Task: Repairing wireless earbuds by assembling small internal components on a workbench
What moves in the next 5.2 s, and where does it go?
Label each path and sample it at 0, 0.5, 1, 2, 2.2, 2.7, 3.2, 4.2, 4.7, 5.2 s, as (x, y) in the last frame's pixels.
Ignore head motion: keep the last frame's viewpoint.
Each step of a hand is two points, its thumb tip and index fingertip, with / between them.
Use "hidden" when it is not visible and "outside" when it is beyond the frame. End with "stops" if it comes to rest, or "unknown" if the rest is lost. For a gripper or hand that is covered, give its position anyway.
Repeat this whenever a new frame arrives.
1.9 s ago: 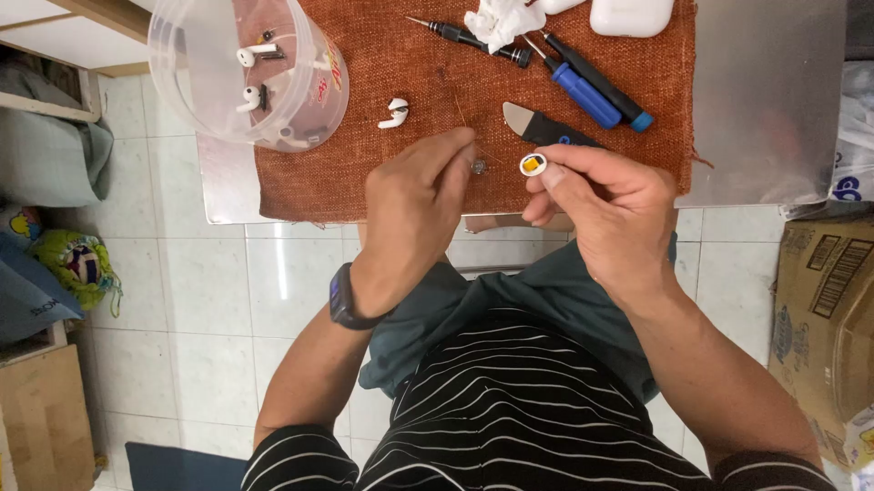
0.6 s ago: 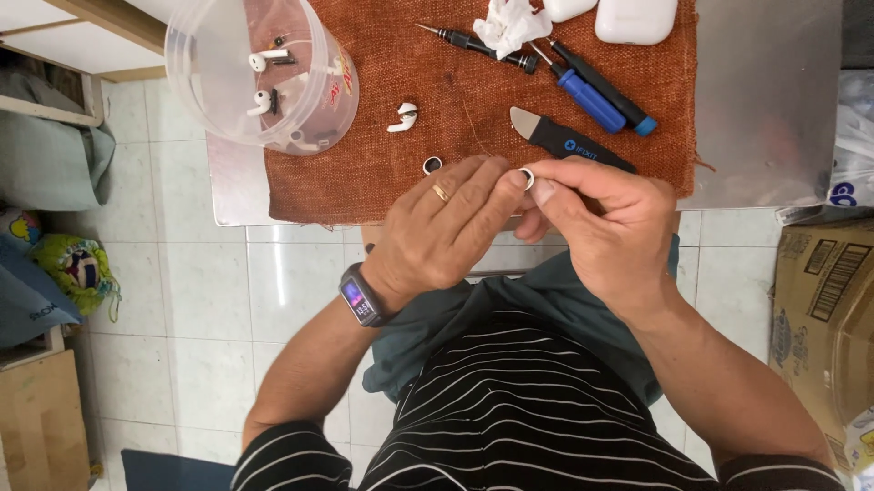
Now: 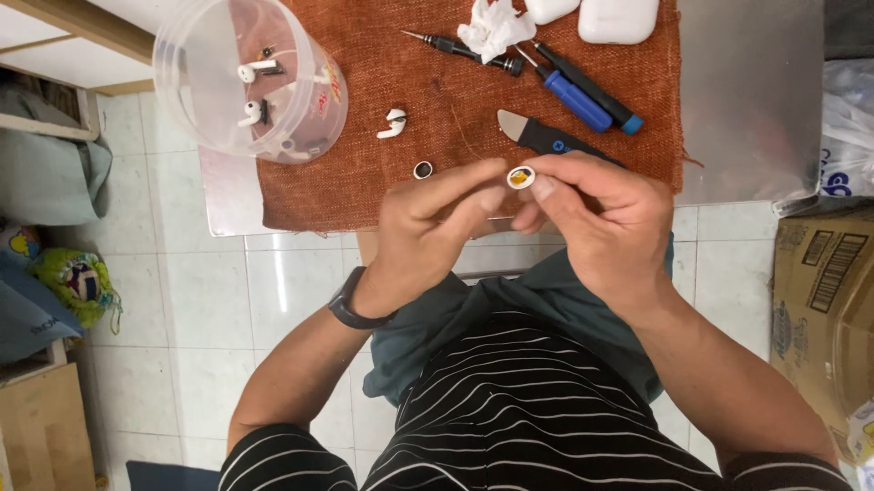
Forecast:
open white earbud housing: (520, 177) (527, 157) (526, 160) (499, 163) (489, 152) stops
small silver button battery: hidden hidden (479, 170) (466, 156) (458, 145) (487, 155) stops
left hand: (495, 198)/(501, 166) (505, 163)/(513, 131) (484, 186)/(478, 157) (457, 163)/(467, 139) (446, 147)/(463, 126) (484, 162)/(487, 144) (486, 161)/(496, 146) (490, 168)/(497, 156) (487, 166)/(495, 155) (487, 172)/(489, 166)
right hand: (532, 176)/(516, 167) (540, 161)/(526, 147) (547, 167)/(531, 152) (518, 171)/(496, 160) (508, 153)/(490, 142) stops

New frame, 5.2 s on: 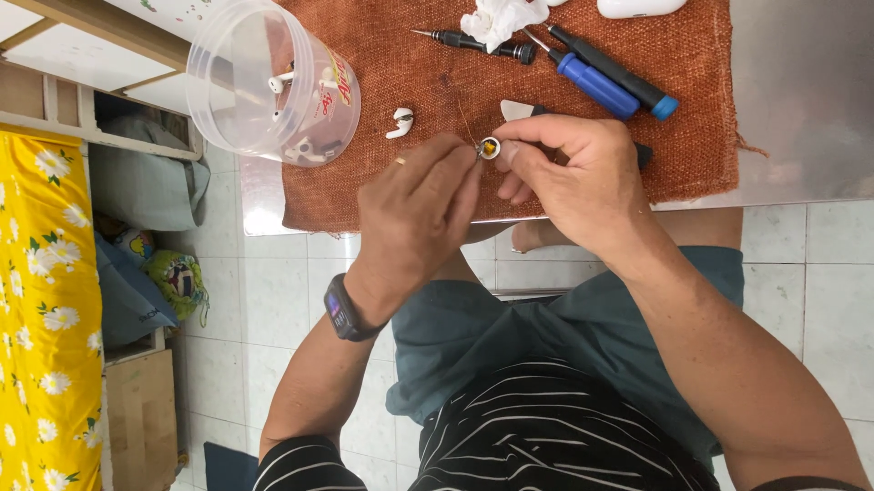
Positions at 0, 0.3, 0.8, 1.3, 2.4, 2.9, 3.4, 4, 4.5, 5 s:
open white earbud housing: (489, 147) (492, 147) (493, 141) (499, 142) (501, 142) (506, 141) (500, 145) (502, 146) (502, 150) (509, 151)
small silver button battery: (479, 147) (479, 157) (474, 135) hidden (497, 140) (503, 143) (497, 145) (498, 148) (499, 150) (509, 148)
left hand: (475, 161)/(477, 155) (479, 170)/(479, 171) (471, 144)/(470, 135) (494, 153)/(495, 132) (498, 151)/(495, 130) (503, 155)/(499, 132) (494, 157)/(495, 141) (498, 151)/(496, 140) (494, 161)/(497, 143) (504, 168)/(504, 138)

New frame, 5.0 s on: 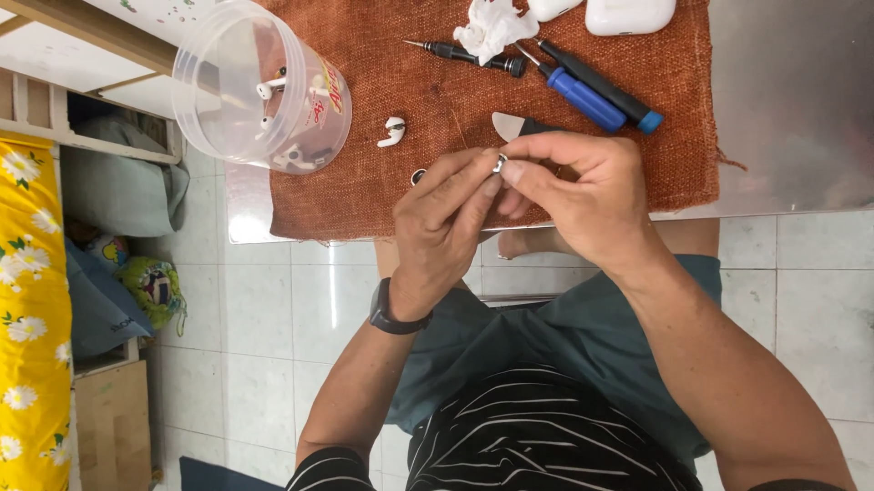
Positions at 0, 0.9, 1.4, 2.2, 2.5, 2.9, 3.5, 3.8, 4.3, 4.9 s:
left hand: (495, 181)/(495, 151) (491, 170)/(495, 151) (485, 168)/(489, 136) (483, 165)/(494, 147) (485, 170)/(499, 128) (476, 169)/(492, 135) (471, 156)/(489, 138) (476, 165)/(494, 142) (500, 175)/(518, 152) (494, 184)/(506, 151)
right hand: (508, 168)/(494, 156) (511, 161)/(507, 149) (518, 156)/(511, 140) (513, 157)/(508, 144) (510, 158)/(501, 144) (512, 155)/(502, 148) (511, 157)/(500, 153) (514, 159)/(503, 151) (509, 163)/(498, 163) (516, 178)/(515, 164)

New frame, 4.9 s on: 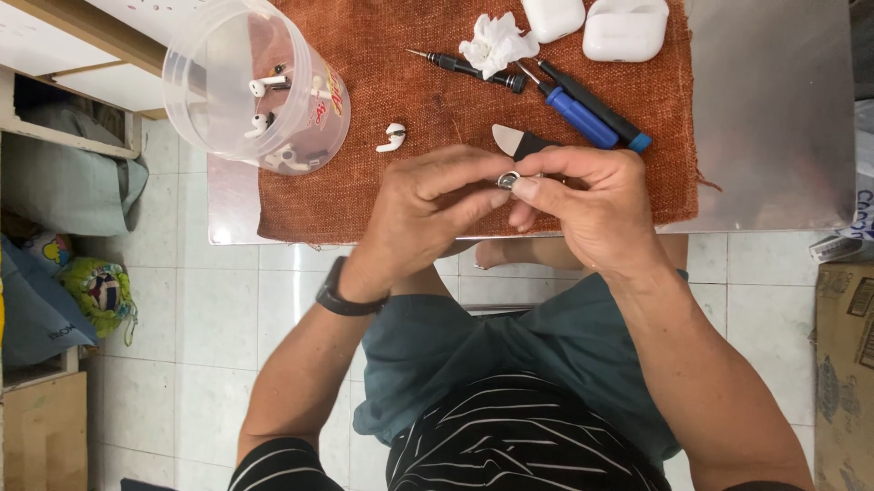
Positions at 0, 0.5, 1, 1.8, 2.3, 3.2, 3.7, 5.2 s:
left hand: (505, 190)/(520, 159) (504, 189)/(510, 162) (508, 190)/(512, 166) (504, 179)/(510, 159) (498, 173)/(505, 151) (499, 170)/(508, 140) (499, 175)/(517, 156) (512, 175)/(515, 140)
right hand: (520, 187)/(518, 173) (520, 188)/(521, 167) (526, 188)/(524, 171) (523, 175)/(517, 161) (524, 166)/(515, 151) stops

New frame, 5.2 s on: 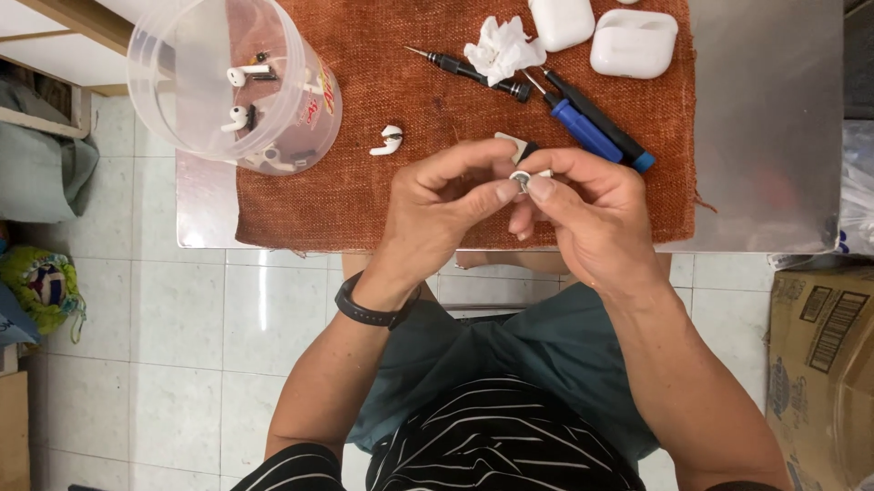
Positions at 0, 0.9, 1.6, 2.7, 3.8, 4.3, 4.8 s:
left hand: (523, 195)/(529, 158) (506, 176)/(520, 162) (509, 182)/(516, 161) (498, 180)/(503, 170) (518, 171)/(523, 178) (511, 184)/(513, 157) (515, 190)/(521, 160)

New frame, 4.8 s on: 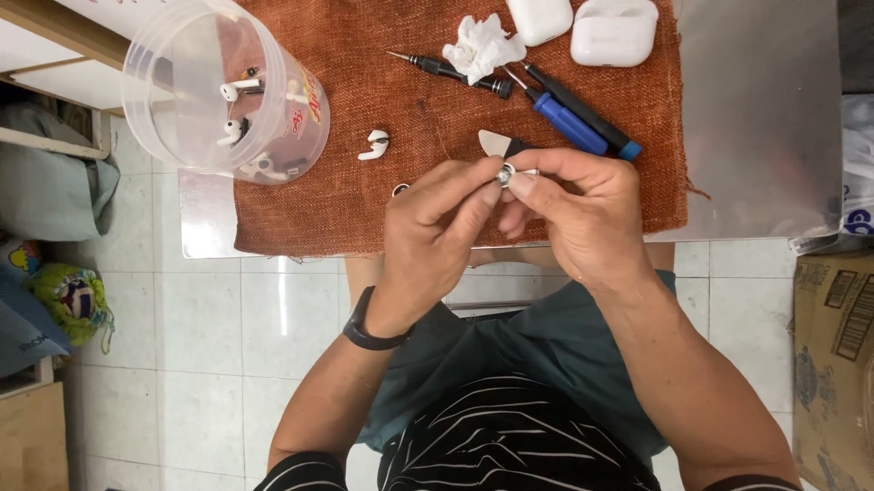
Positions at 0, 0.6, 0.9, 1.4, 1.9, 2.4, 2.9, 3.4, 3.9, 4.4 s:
open white earbud housing: (508, 172) (520, 182) (517, 186) (504, 186) (471, 164) (469, 156) (474, 173) (470, 175) stops
small silver button battery: (503, 176) (517, 186) (515, 189) (502, 189) (469, 164) (469, 156) (473, 167) (469, 171) (461, 174) (462, 179)
left hand: (496, 188)/(500, 158) (513, 197)/(513, 173) (508, 203)/(505, 176) (497, 201)/(495, 180) (465, 174)/(463, 145) (447, 160)/(463, 134) (475, 189)/(466, 154) (472, 190)/(470, 161) (465, 192)/(457, 159) (453, 186)/(462, 166)
right hand: (518, 181)/(511, 159) (525, 194)/(520, 170) (523, 195)/(513, 174) (511, 189)/(497, 175) (480, 173)/(465, 156) (479, 162)/(467, 156) (493, 166)/(479, 170) (484, 171)/(477, 171) (478, 176)/(471, 179) (474, 179)/(467, 182)

